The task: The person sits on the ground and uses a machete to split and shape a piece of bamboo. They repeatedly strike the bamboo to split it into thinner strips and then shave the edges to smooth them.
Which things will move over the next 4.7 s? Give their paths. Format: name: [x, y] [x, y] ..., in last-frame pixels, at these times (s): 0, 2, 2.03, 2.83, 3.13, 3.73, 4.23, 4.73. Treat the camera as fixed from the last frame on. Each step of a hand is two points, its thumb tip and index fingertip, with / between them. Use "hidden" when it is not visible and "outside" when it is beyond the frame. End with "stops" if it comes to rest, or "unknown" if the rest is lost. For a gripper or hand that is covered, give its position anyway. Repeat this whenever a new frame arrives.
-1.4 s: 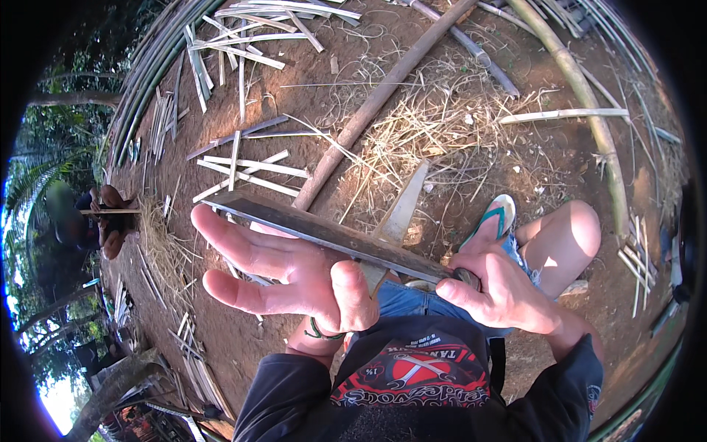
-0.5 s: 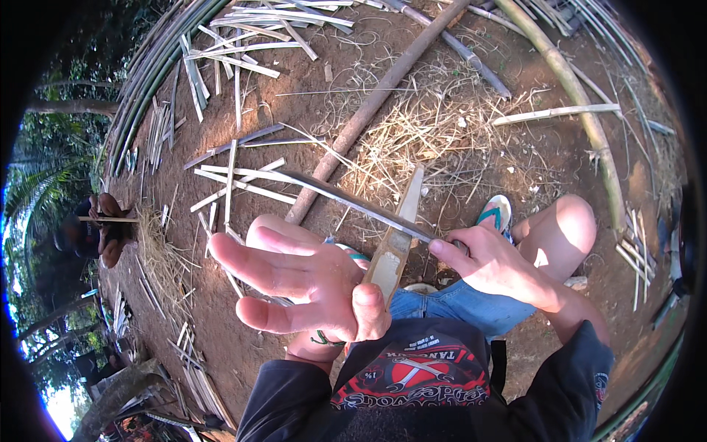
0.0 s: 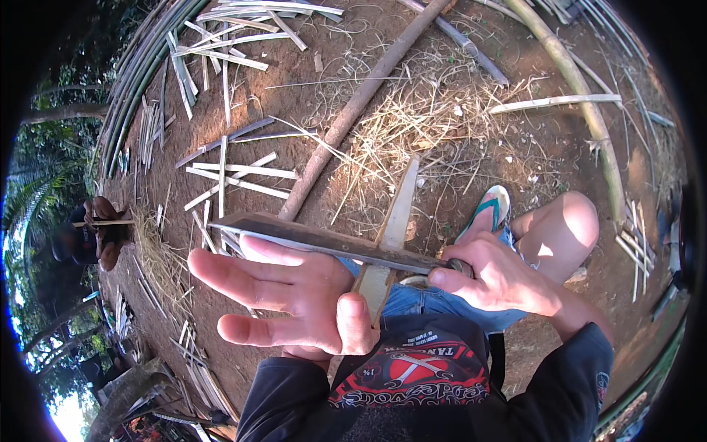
machete with orange handle: [353, 249] [395, 202] [391, 210] [379, 237] [383, 232] [390, 220] [391, 221] [383, 226]
left hand: [356, 293]/[202, 325] [364, 318]/[248, 325] [364, 319]/[247, 326] [374, 319]/[258, 332] [374, 319]/[265, 326] [370, 316]/[253, 321] [370, 316]/[256, 315] [370, 321]/[261, 316]
right hand: [430, 279]/[450, 277] [446, 228]/[467, 239] [444, 237]/[463, 245] [439, 256]/[466, 260] [444, 253]/[467, 257] [444, 244]/[466, 250] stops

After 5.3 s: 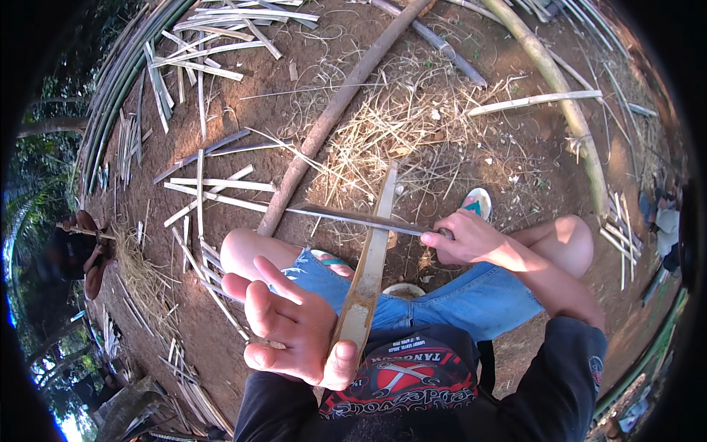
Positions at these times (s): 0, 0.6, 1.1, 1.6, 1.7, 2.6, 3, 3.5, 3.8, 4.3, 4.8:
machete with orange handle: [372, 222] [385, 203] [412, 180] [395, 149] [391, 144] [401, 126] [390, 107] [318, 190] [304, 212] [307, 212] [321, 212]
flat split bamboo piece: [369, 267] [378, 261] [359, 233] [357, 202] [360, 197] [330, 194] [325, 190] [349, 223] [352, 219] [348, 221] [364, 222]
left hand: [358, 344]/[247, 350] [325, 341]/[252, 325] [217, 295]/[247, 279] [169, 258]/[219, 226] [179, 252]/[223, 217] [184, 201]/[206, 218] [209, 188]/[237, 193] [258, 264]/[266, 253] [258, 272]/[265, 256] [265, 277]/[272, 260] [285, 279]/[286, 262]
right hand: [424, 236]/[450, 241] [424, 221]/[452, 232] [424, 217]/[440, 217] [406, 204]/[423, 210] [404, 203]/[423, 208] [411, 192]/[420, 195] [425, 179]/[423, 208] [385, 253]/[394, 252] [379, 270]/[391, 256] [391, 267]/[401, 256] [403, 261]/[412, 255]

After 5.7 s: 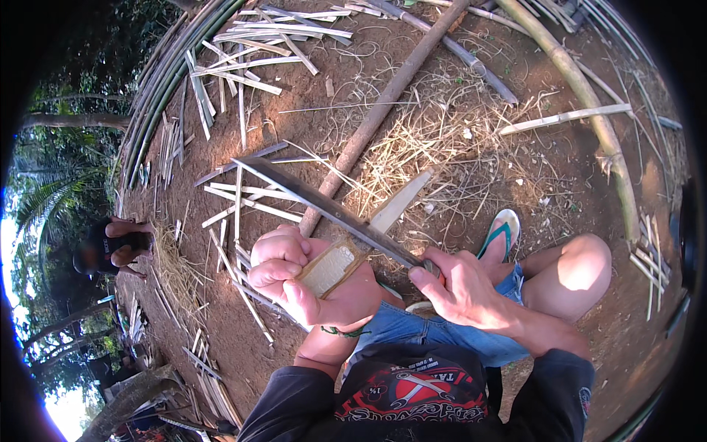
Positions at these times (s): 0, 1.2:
left hand: [291, 286]/[291, 269] [274, 274]/[291, 259]

